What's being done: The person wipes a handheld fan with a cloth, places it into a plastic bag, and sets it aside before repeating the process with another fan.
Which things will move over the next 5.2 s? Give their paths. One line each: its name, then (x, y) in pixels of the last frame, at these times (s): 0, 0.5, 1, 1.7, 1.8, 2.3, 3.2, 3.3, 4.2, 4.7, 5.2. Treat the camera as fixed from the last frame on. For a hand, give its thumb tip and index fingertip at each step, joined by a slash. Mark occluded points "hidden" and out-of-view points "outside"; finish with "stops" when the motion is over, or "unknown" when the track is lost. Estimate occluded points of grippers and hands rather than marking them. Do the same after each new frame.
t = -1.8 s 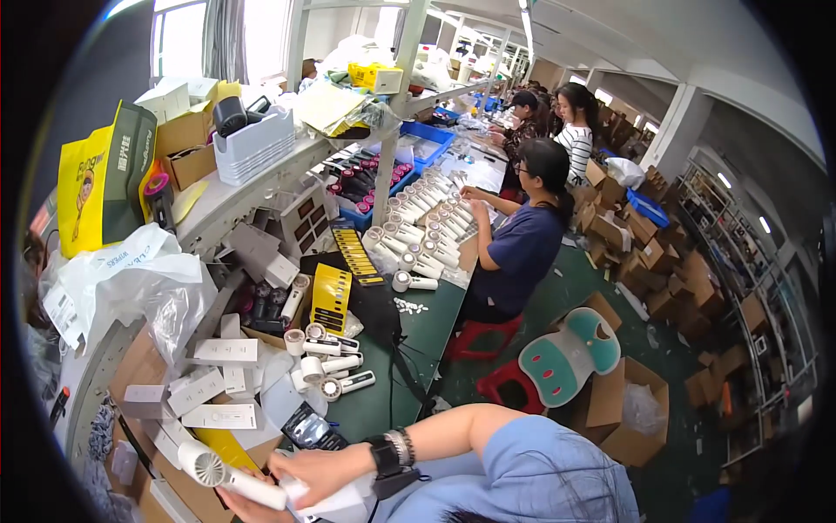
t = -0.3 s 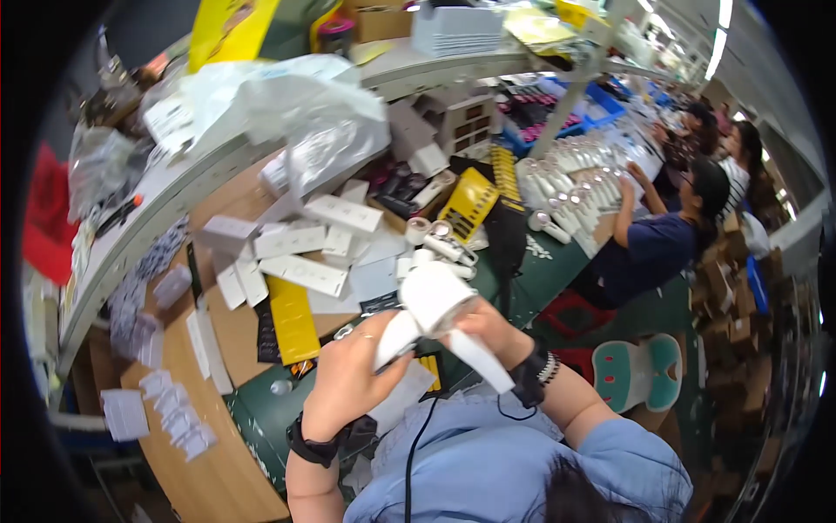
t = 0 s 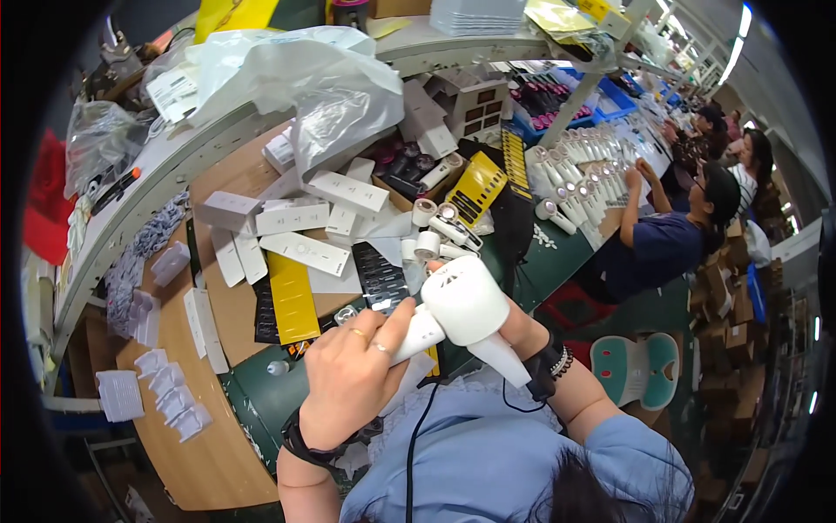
white handheld fan: (444, 314) (429, 324) (409, 335) (353, 336) (349, 332) (342, 331) (377, 332) (386, 329) (471, 269) (639, 260) (699, 278)
white wiping sponge: (500, 358) (490, 374) (494, 321) (456, 322) (459, 321) (455, 317) (430, 319) (447, 295) (505, 355) (596, 332) (666, 321)
left hand: (399, 352)/(409, 306) (418, 334)/(406, 278) (418, 333)/(397, 300) (404, 362)/(399, 334) (369, 362)/(390, 330) (308, 336)/(390, 313) (346, 294)/(416, 299) (353, 290)/(424, 300) (441, 259)/(430, 239) (508, 296)/(491, 246) (472, 328)/(469, 305)
right hand: (463, 311)/(435, 266) (467, 352)/(426, 280) (479, 313)/(450, 220) (432, 304)/(410, 274) (437, 295)/(416, 265) (441, 301)/(415, 253) (402, 288)/(403, 276) (411, 269)/(413, 262) (489, 317)/(484, 290) (582, 294)/(591, 275) (664, 292)/(686, 271)

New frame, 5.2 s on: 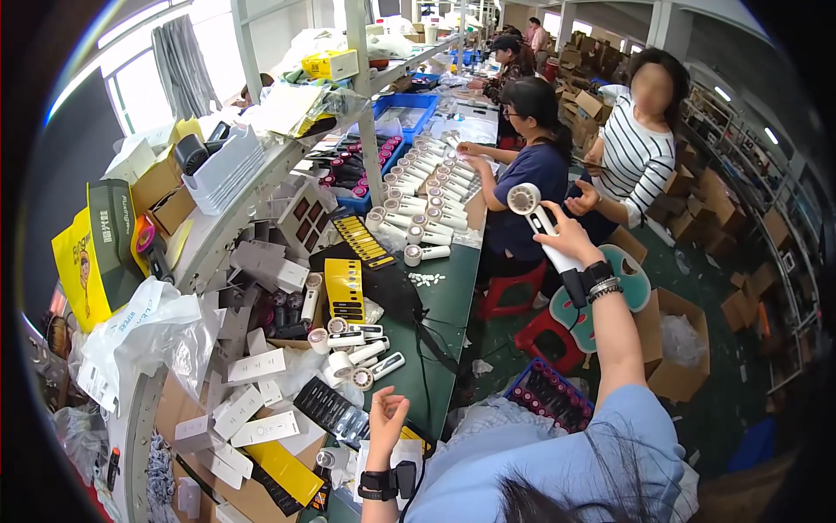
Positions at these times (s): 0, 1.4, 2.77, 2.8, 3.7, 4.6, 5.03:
white handheld fan: (536, 217) (359, 350) stops
white handheld fan: (355, 357) (355, 357) (340, 427) (340, 427) (343, 422) (329, 424) (297, 435)
white wiping sponge: (562, 258) (414, 363) (353, 433) (352, 436) (384, 480) (399, 413) (364, 450)
left hand: (406, 404)/(392, 389) (382, 448)/(371, 444) (292, 446)/(322, 432) (293, 446)/(323, 433) (295, 446)/(329, 430) (290, 438)/(307, 423) (285, 436)/(279, 413)
right hand: (539, 240)/(544, 204) (389, 358)/(375, 342) (321, 398)/(317, 389) (322, 407)/(317, 393) (367, 472)/(362, 462) (372, 401)/(371, 389) (338, 442)/(339, 428)

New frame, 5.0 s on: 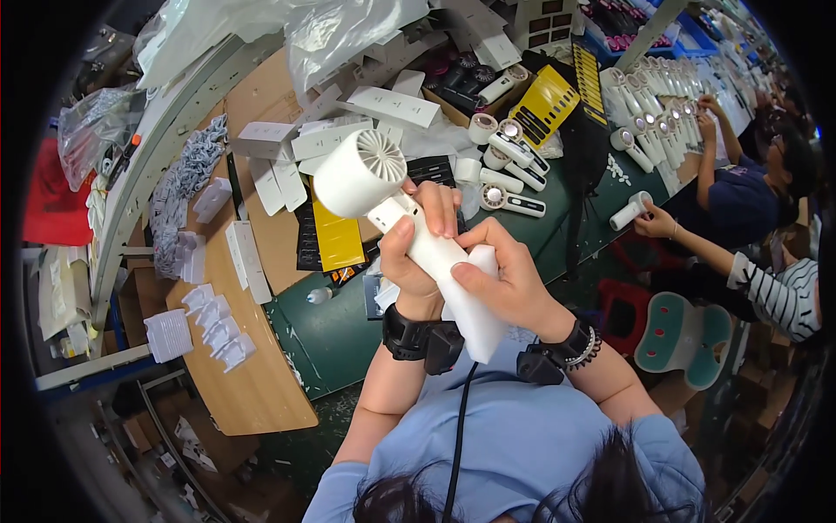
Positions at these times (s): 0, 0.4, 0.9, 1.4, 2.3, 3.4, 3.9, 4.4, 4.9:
white handheld fan: (392, 212) (375, 215) (368, 213) (383, 220) (355, 264) (360, 259) (357, 298) (417, 356) (395, 349)
white wiping sponge: (474, 303) (485, 304) (480, 290) (518, 285) (451, 300) (477, 267) (452, 294) (457, 279) (474, 278)
left hand: (400, 221)/(414, 184) (367, 228)/(384, 184) (355, 232)/(378, 184) (383, 231)/(402, 194) (384, 303)/(359, 256) (376, 290)/(351, 243) (409, 301)/(365, 273) (461, 312)/(419, 324) (453, 317)/(402, 324)
right hand: (454, 271)/(466, 253) (453, 240)/(445, 252) (449, 222)/(427, 242) (512, 235)/(473, 219) (434, 269)/(426, 238) (458, 208)/(433, 216) (447, 229)/(422, 231) (443, 221)/(403, 238) (449, 221)/(412, 245)

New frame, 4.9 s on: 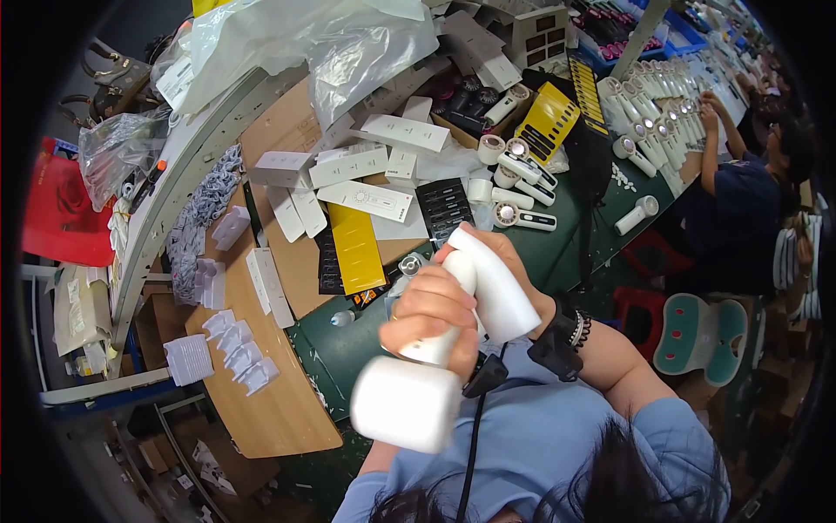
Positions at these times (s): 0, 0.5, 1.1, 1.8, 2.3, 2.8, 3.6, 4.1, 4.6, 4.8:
white handheld fan: (636, 214) (636, 214) (636, 214) (636, 214) (636, 214) (636, 214) (633, 214) (642, 198) (658, 207) (658, 208)
white handheld fan: (423, 360) (372, 276) (407, 239) (408, 229) (429, 233) (431, 243) (450, 276) (503, 268) (626, 323) (629, 327)
white wiping sponge: (496, 285) (522, 281) (479, 323) (472, 304) (495, 326) (506, 279) (602, 239) (636, 259) (659, 286) (661, 287)
left hand: (481, 319)/(436, 326) (393, 296)/(377, 256) (406, 218)/(426, 225) (409, 210)/(427, 225) (426, 203)/(442, 218) (427, 223)/(440, 233) (454, 261)/(459, 270) (534, 289)/(530, 266) (608, 308)/(620, 290) (603, 314)/(626, 293)
right hand: (471, 234)/(438, 258) (511, 248)/(506, 241) (458, 302)/(467, 295) (442, 299)/(450, 288) (458, 309)/(464, 296) (493, 251)/(497, 248) (617, 222)/(626, 234) (643, 217)/(622, 221) (670, 244)/(646, 245) (670, 248)/(648, 251)

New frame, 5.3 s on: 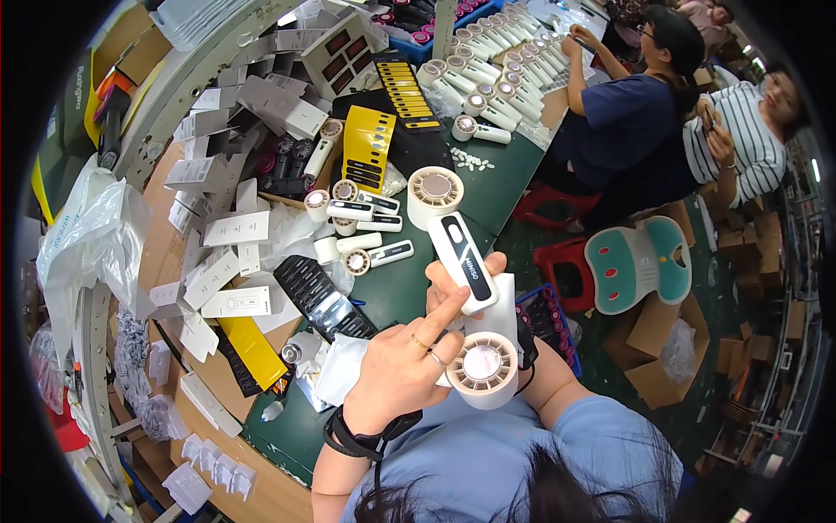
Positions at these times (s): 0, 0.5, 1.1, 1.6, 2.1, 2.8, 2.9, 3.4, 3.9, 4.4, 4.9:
white handheld fan: (452, 238) (450, 235) (453, 231) (461, 231) (442, 229) (390, 285) (378, 289) (353, 310) (341, 297) (380, 251) (362, 286)
white handheld fan: (477, 370) (478, 364) (473, 336) (470, 324) (455, 326) (334, 298) (329, 305) (320, 326) (311, 320) (295, 337) (310, 328)
white wiping sponge: (496, 311) (500, 306) (500, 299) (501, 296) (485, 297) (459, 359) (449, 362) (430, 372) (422, 364) (445, 338) (437, 361)
left hand: (448, 360)/(446, 349) (451, 352)/(451, 339) (455, 345)/(467, 308) (461, 334)/(473, 291) (451, 333)/(458, 296) (359, 297)/(357, 275) (363, 301)/(355, 274) (357, 323)/(350, 300) (345, 312)/(330, 289) (341, 328)/(311, 283) (338, 321)/(321, 292)
right hand: (494, 265)/(460, 292) (487, 264)/(458, 289) (487, 252)/(452, 267) (495, 251)/(462, 254) (466, 249)/(438, 259) (425, 335)/(392, 335) (422, 337)/(389, 337) (396, 353)/(360, 342) (371, 339)/(361, 330) (397, 306)/(417, 279) (388, 342)/(398, 313)

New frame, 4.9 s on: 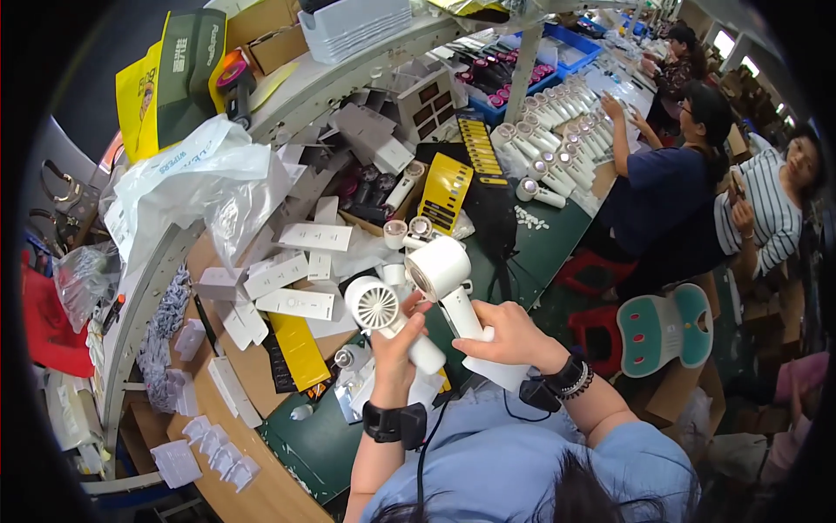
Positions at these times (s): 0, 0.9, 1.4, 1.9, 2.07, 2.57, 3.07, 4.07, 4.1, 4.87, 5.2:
white handheld fan: (451, 290) (410, 341) (412, 353) (398, 344) (395, 335) (382, 324) (372, 329) (318, 390) (317, 391) (315, 399) (333, 381)
white handheld fan: (391, 322) (361, 332) (363, 346) (350, 341) (347, 335) (342, 346) (335, 352) (296, 437) (296, 443) (316, 434) (322, 430)
white wiping sponge: (496, 366) (479, 320) (451, 319) (487, 330) (476, 385) (454, 403) (445, 403) (398, 439) (396, 440) (388, 449) (406, 426)
left hand: (421, 318)/(405, 294) (391, 360)/(401, 314) (401, 369)/(389, 323) (384, 365)/(386, 322) (384, 356)/(380, 316) (385, 347)/(363, 320) (372, 349)/(350, 327) (299, 424)/(291, 403) (297, 433)/(291, 414) (332, 430)/(319, 442) (336, 431)/(322, 441)
right hand: (460, 344)/(469, 323) (453, 312)/(447, 270) (400, 277)/(415, 277) (444, 296)/(446, 299) (434, 362)/(432, 357) (415, 392)/(405, 372) (407, 389)/(399, 371) (359, 429)/(352, 423) (357, 428)/(352, 425) (364, 428)/(341, 429) (372, 418)/(362, 413)

